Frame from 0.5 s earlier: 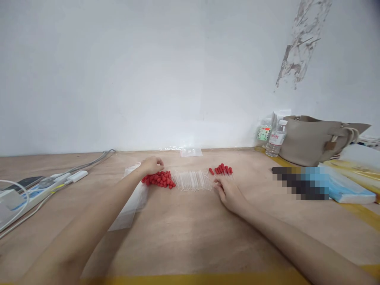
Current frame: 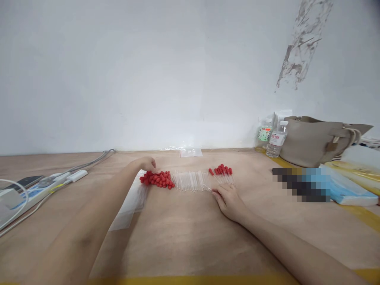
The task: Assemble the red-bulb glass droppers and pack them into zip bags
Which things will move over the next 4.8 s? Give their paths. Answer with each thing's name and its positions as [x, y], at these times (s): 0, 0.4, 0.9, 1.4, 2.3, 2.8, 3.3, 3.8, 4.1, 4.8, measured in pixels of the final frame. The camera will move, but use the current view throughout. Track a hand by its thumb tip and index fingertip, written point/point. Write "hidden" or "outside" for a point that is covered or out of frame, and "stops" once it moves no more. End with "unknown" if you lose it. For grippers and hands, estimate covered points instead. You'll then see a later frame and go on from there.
red rubber bulb: hidden hidden [157, 169] [158, 169] [185, 195] [185, 195] [185, 204] [186, 206] [185, 198] hidden
clear glass dropper tube: [211, 190] [211, 191] [211, 190] [211, 191] [198, 194] [197, 197] [199, 204] [199, 206] [198, 200] hidden
left hand: [160, 172]/[155, 170] [159, 168]/[155, 169] [155, 169]/[157, 168] [156, 169]/[159, 168] [190, 199]/[186, 196] [189, 199]/[188, 197] [190, 204]/[191, 205] [192, 207]/[192, 208] [189, 203]/[189, 193] [187, 206]/[189, 202]
right hand: [215, 193]/[212, 194] [215, 194]/[212, 196] [215, 194]/[212, 196] [215, 194]/[212, 195] [201, 196]/[198, 197] [200, 200]/[197, 202] [202, 203]/[198, 206] [199, 205]/[202, 212] [202, 200]/[200, 205] [220, 175]/[224, 179]

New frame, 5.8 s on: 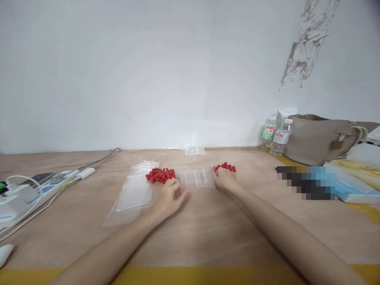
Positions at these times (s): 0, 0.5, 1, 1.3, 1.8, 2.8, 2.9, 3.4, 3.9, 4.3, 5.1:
red rubber bulb: hidden hidden hidden [158, 162] [190, 194] [193, 199] [194, 202] [194, 205] [196, 206] [219, 160] hidden
clear glass dropper tube: hidden [214, 188] [215, 189] [216, 188] [209, 191] [205, 199] [206, 202] [205, 205] [206, 206] [225, 169] hidden
left hand: [185, 188]/[182, 191] [159, 164]/[155, 166] [158, 169]/[157, 170] [160, 158]/[160, 159] [195, 196]/[190, 195] [197, 201]/[198, 202] [197, 203]/[199, 205] [198, 207]/[199, 208] [197, 207]/[201, 205] [191, 203]/[193, 188] [191, 203]/[195, 194]
right hand: [215, 172]/[217, 178] [218, 193]/[213, 190] [218, 193]/[213, 190] [219, 192]/[214, 191] [215, 195]/[209, 193] [209, 201]/[204, 202] [210, 201]/[205, 202] [206, 203]/[207, 210] [205, 203]/[207, 214] [223, 171]/[224, 178] [217, 169]/[220, 174]

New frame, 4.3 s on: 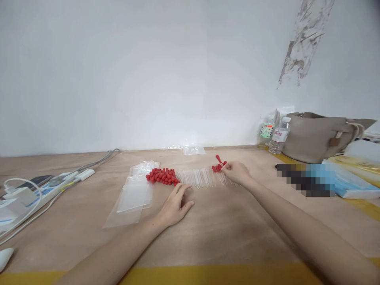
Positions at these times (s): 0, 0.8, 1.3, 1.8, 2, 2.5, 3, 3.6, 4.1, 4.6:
red rubber bulb: hidden hidden hidden hidden hidden [157, 160] [194, 192] [195, 192] [193, 199] [194, 200]
clear glass dropper tube: hidden hidden hidden [214, 183] [215, 185] [214, 187] [209, 188] [205, 195] [206, 199] [206, 200]
left hand: [191, 201]/[193, 187] [191, 202]/[195, 193] [189, 197]/[189, 197] [156, 165]/[156, 167] [160, 168]/[160, 171] [161, 158]/[160, 159] [196, 193]/[196, 195] [198, 195]/[197, 195] [198, 200]/[198, 201] [199, 202]/[200, 202]
right hand: [223, 169]/[224, 176] [217, 168]/[219, 173] [214, 175]/[216, 177] [218, 188]/[214, 181] [219, 189]/[214, 183] [218, 189]/[213, 188] [215, 191]/[210, 190] [209, 197]/[206, 199] [209, 198]/[206, 201] [205, 198]/[206, 207]

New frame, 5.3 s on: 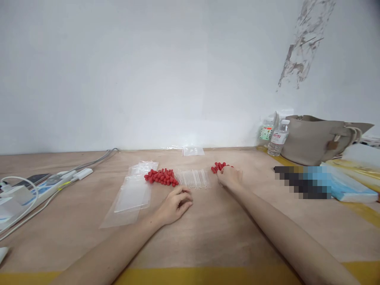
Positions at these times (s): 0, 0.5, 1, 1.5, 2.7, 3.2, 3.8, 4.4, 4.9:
red rubber bulb: hidden hidden hidden [164, 169] [186, 195] [188, 198] [189, 204] [195, 187] [218, 164]
clear glass dropper tube: hidden hidden hidden [217, 184] [202, 195] [200, 199] [201, 204] [207, 191] [224, 173]
left hand: [190, 203]/[193, 203] [190, 204]/[187, 207] [182, 188]/[181, 191] [165, 169]/[161, 170] [191, 198]/[190, 201] [192, 200]/[194, 200] [195, 206]/[194, 206] [189, 202]/[189, 188] [188, 203]/[190, 202]
right hand: [220, 171]/[221, 177] [211, 172]/[214, 178] [209, 173]/[211, 176] [219, 188]/[216, 180] [206, 198]/[202, 198] [204, 202]/[200, 201] [204, 203]/[202, 208] [212, 194]/[206, 194] [222, 170]/[222, 171]

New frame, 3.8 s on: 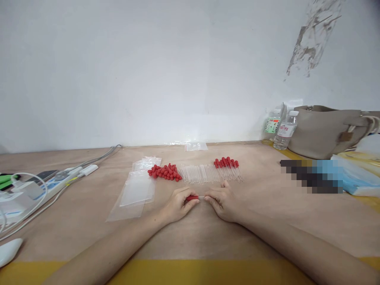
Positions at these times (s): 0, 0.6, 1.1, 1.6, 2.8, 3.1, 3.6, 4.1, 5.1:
red rubber bulb: [192, 198] [199, 181] [222, 158] hidden hidden hidden hidden hidden hidden
clear glass dropper tube: [205, 198] [210, 185] [228, 168] hidden hidden hidden hidden hidden hidden
left hand: [198, 200]/[198, 200] [192, 196]/[192, 183] [192, 197]/[193, 197] [192, 197]/[194, 197] [155, 163]/[157, 164] [156, 166]/[156, 167] [153, 163]/[151, 164] [159, 166]/[154, 168] [151, 162]/[152, 162]
right hand: [208, 198]/[206, 202] [215, 188]/[210, 188] [226, 164]/[226, 165] [220, 167]/[222, 170] [224, 183]/[220, 176] [224, 183]/[220, 177] [223, 184]/[219, 181] stops

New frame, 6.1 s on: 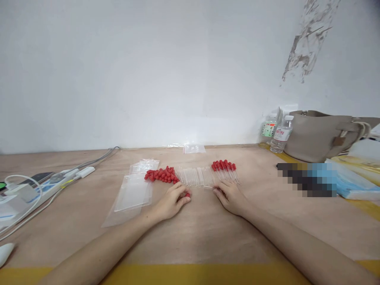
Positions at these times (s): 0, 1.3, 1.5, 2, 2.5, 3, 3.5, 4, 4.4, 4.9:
red rubber bulb: [187, 194] [193, 197] [194, 201] [193, 204] [196, 191] [220, 161] hidden hidden hidden hidden
clear glass dropper tube: [212, 188] [205, 199] [206, 201] [206, 203] [208, 192] [227, 169] hidden hidden hidden hidden
left hand: [191, 197]/[191, 197] [197, 199]/[197, 199] [199, 202]/[200, 202] [199, 205]/[201, 204] [196, 204]/[196, 189] [191, 204]/[194, 198] [191, 203]/[193, 200] [191, 202]/[193, 200] [174, 173]/[171, 176] [171, 167]/[166, 167]
right hand: [217, 190]/[213, 190] [210, 201]/[206, 204] [211, 201]/[207, 204] [207, 201]/[210, 210] [211, 192]/[209, 197] [226, 166]/[226, 170] [222, 170]/[224, 175] [214, 172]/[215, 177] [213, 174]/[215, 177] [212, 171]/[214, 177]

